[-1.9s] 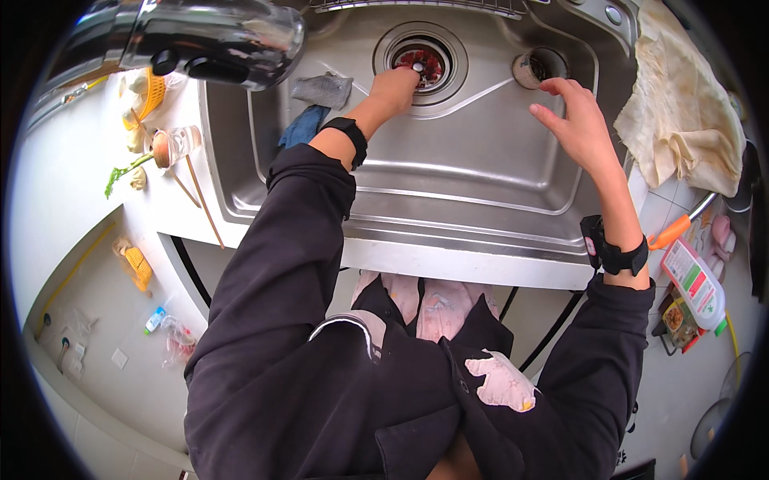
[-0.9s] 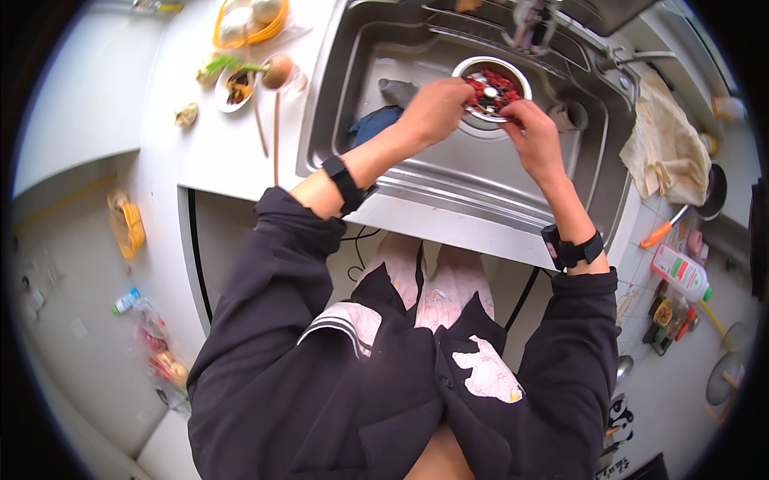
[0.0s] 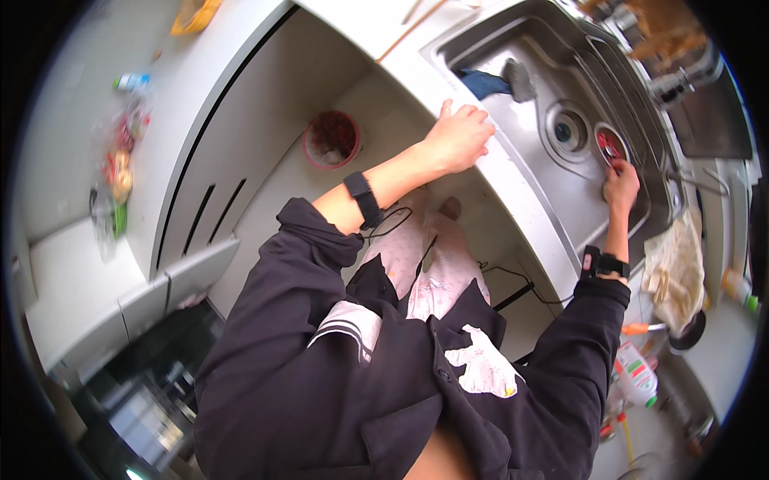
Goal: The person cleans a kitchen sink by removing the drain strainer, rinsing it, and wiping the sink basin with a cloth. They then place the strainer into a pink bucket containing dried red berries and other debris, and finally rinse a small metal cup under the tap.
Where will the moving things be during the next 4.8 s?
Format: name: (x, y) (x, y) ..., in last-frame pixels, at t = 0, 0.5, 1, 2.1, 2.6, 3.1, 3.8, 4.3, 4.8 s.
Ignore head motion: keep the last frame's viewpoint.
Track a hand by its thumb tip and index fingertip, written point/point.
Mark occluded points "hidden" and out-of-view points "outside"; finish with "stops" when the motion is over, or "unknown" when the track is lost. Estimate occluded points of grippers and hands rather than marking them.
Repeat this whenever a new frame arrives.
round metal drain strainer: (610, 145) (615, 132) (587, 88) (330, 123) (349, 133) (344, 125) (337, 124) (331, 128) (317, 160)
left hand: (478, 153)/(487, 133) (411, 178)/(412, 160) (319, 189)/(321, 181) (309, 159)/(312, 157) (313, 159)/(319, 158) (325, 149)/(326, 154) (325, 147)/(321, 144) (313, 148)/(315, 147) (302, 151)/(314, 157)
right hand: (609, 167)/(613, 163) (617, 153)/(620, 149) (587, 135)/(589, 123) (344, 124)/(339, 126) (361, 135)/(358, 135) (355, 130)/(351, 129) (349, 129)/(343, 129) (345, 130)/(340, 133) (323, 169)/(322, 166)

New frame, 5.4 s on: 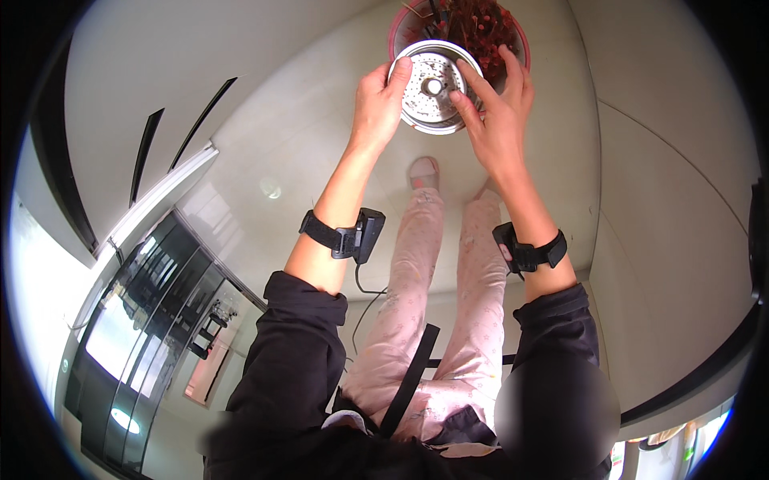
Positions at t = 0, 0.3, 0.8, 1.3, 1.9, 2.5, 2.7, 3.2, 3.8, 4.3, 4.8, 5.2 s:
round metal drain strainer: (435, 86) (431, 83) (414, 101) (411, 107) (357, 27) (324, 81) (344, 87) (334, 89) (345, 85) (355, 75) (354, 74) (341, 75)
pink bucket with red berry branches: (459, 48) (459, 48) (459, 48) (459, 48) (445, 78) (383, 97) stops
left hand: (405, 57)/(413, 70) (398, 49)/(407, 63) (383, 68)/(387, 77) (378, 74)/(389, 80) (305, 23)/(330, 16) (297, 70)/(309, 67) (321, 74)/(326, 67) (310, 77)/(317, 71) (320, 77)/(326, 72) (325, 67)/(326, 61) (325, 64)/(335, 58) (302, 70)/(320, 59)
right hand: (453, 97)/(458, 68) (427, 96)/(428, 65) (435, 112)/(417, 77) (495, 129)/(513, 98) (430, 97)/(404, 71) (381, 92)/(345, 93) (376, 88)/(337, 93) (373, 99)/(350, 83) (361, 84)/(341, 69) (368, 77)/(348, 58) (363, 81)/(353, 61) (353, 101)/(344, 84)

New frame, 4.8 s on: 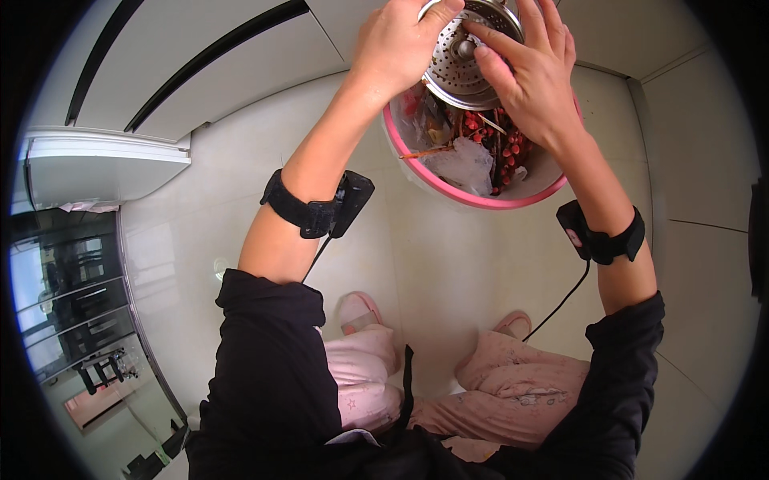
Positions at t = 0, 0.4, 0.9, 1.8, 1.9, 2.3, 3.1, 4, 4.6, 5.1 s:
round metal drain strainer: (470, 49) (452, 39) (455, 31) (458, 23) (465, 22) (457, 14) (460, 21) (471, 29) (478, 47) (469, 28)
left hand: outside/(446, 23) outside/(427, 11) outside outside outside outside outside outside/(427, 6) outside/(443, 14) outside
right hand: (485, 58)/(478, 30) (456, 82)/(446, 58) (450, 82)/(434, 51) (452, 70)/(447, 47) (456, 65)/(452, 45) (461, 94)/(442, 51) (482, 93)/(433, 58) (517, 91)/(485, 23) (528, 98)/(478, 30) (526, 92)/(496, 25)

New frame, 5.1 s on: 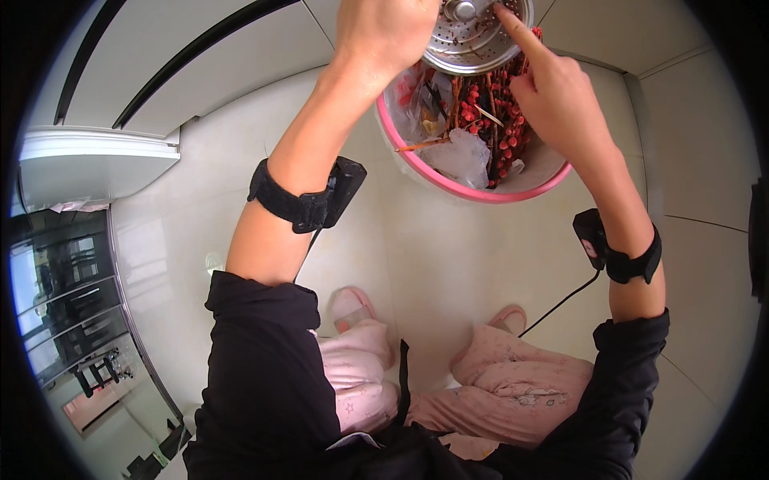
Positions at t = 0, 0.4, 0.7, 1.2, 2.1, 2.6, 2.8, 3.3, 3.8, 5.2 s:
round metal drain strainer: (471, 17) (468, 14) (464, 16) (462, 28) (472, 20) (493, 25) (489, 25) (478, 19) (486, 20) (496, 28)
left hand: outside outside outside outside outside/(428, 1) outside/(446, 1) outside/(450, 0) outside outside outside
right hand: (527, 84)/(497, 15) (516, 81)/(491, 11) (508, 90)/(476, 21) (498, 116)/(470, 54) (514, 108)/(493, 47) (507, 81)/(492, 11) (506, 73)/(491, 10) (498, 97)/(454, 29) (516, 76)/(473, 7) (539, 67)/(505, 18)

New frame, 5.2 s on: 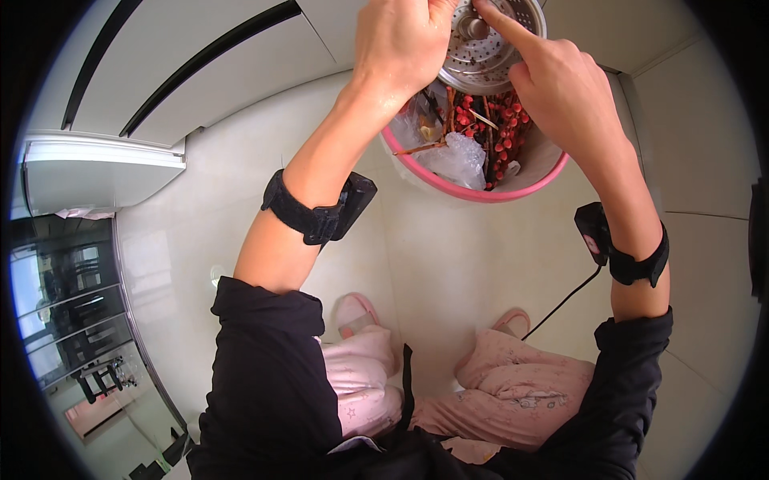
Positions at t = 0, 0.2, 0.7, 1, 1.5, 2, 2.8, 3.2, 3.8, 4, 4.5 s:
round metal drain strainer: (484, 34) (467, 27) (468, 22) (462, 16) (464, 24) (464, 17) (465, 21) (466, 15) (468, 22) (471, 22) (478, 32)
left hand: outside/(435, 2) outside/(417, 3) outside outside outside outside outside outside outside outside outside/(433, 5)
right hand: (527, 69)/(493, 24) (523, 75)/(488, 30) (518, 68)/(483, 12) (501, 86)/(467, 30) (495, 97)/(470, 43) (513, 85)/(486, 20) (524, 84)/(500, 32) (505, 98)/(487, 46) (491, 113)/(446, 52) (496, 104)/(450, 45) (492, 114)/(447, 63)

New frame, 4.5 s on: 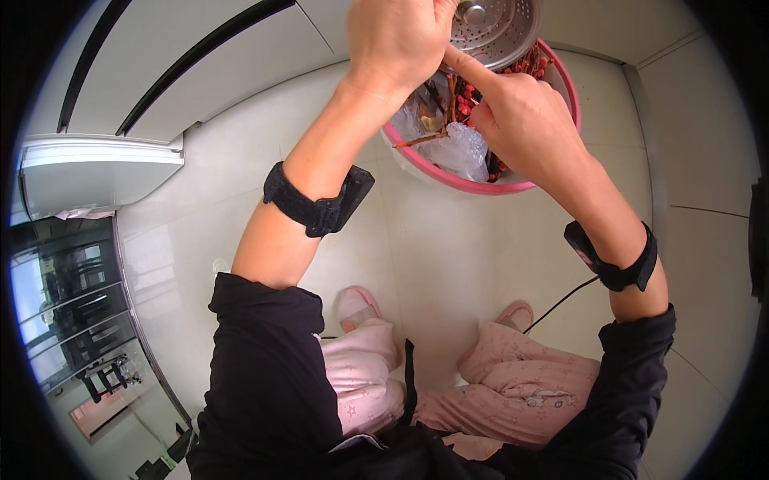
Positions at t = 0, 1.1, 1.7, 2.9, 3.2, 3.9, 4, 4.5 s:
right hand: (495, 102)/(447, 49) (517, 83)/(464, 33) (517, 84)/(463, 33) (523, 72)/(492, 25) (520, 73)/(495, 31) (506, 77)/(476, 35) (507, 66)/(479, 7) (516, 77)/(466, 27)

